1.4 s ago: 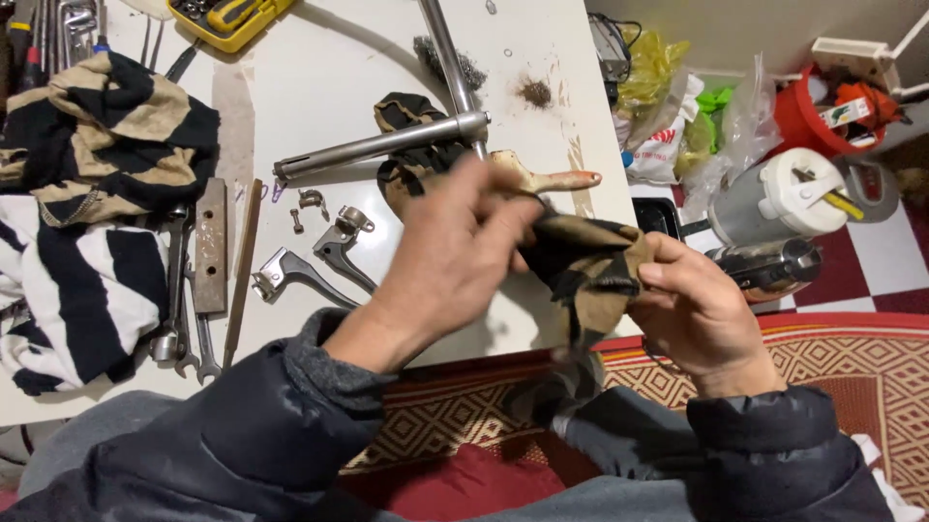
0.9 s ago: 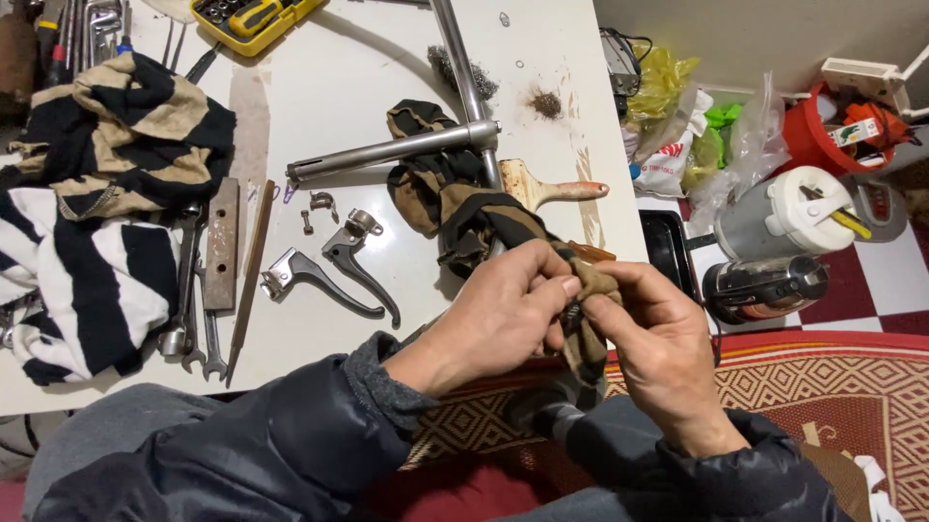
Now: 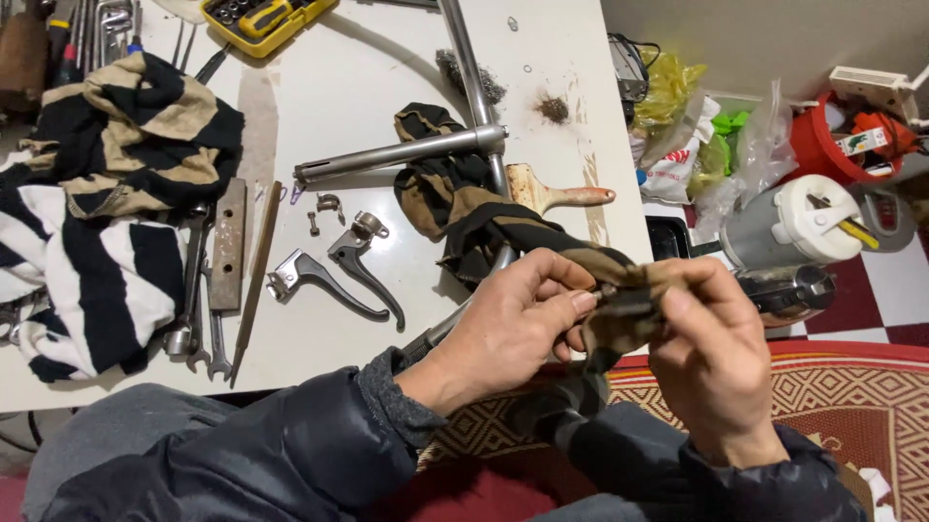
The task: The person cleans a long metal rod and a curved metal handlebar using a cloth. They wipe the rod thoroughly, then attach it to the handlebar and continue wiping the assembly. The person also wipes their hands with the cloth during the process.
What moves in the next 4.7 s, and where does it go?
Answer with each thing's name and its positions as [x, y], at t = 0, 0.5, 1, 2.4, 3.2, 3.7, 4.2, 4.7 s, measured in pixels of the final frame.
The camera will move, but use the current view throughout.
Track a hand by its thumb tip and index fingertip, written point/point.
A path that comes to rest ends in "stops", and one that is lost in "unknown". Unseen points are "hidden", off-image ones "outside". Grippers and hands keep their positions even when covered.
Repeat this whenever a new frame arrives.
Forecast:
black and tan striped cloth: [566, 268] [566, 266] [543, 276] [570, 275] [537, 247] [567, 262] [562, 244] [559, 251]
small metal bolt: [597, 294] [592, 293] [582, 318] [586, 289] [571, 279] [575, 297] [581, 305] [582, 298]
left hand: [583, 301]/[588, 293] [580, 305]/[582, 297] [576, 331]/[586, 313] [573, 308]/[575, 304] [560, 293]/[570, 254] [564, 310]/[571, 284] [566, 319]/[591, 276] [571, 310]/[571, 280]
right hand: [666, 296]/[645, 274] [668, 289]/[653, 275] [611, 306]/[589, 288] [643, 282]/[627, 268] [617, 326]/[604, 306] [646, 289]/[640, 271] [621, 291]/[619, 281] [618, 288]/[614, 276]

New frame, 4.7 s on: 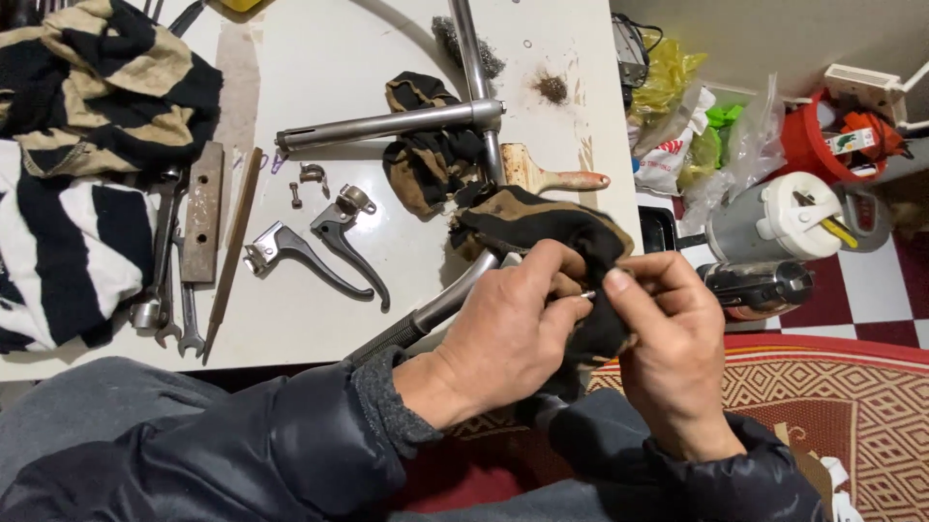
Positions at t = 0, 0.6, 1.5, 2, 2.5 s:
black and tan striped cloth: [563, 244] [576, 250] [564, 262] [568, 268] [562, 262]
left hand: [576, 306]/[578, 275] [576, 297]/[589, 293] [576, 303]/[587, 306] [579, 305]/[589, 310] [573, 302]/[589, 316]
right hand: [623, 286]/[618, 273] [638, 286]/[638, 242] [616, 289]/[602, 279] [626, 286]/[611, 271] [620, 287]/[606, 279]

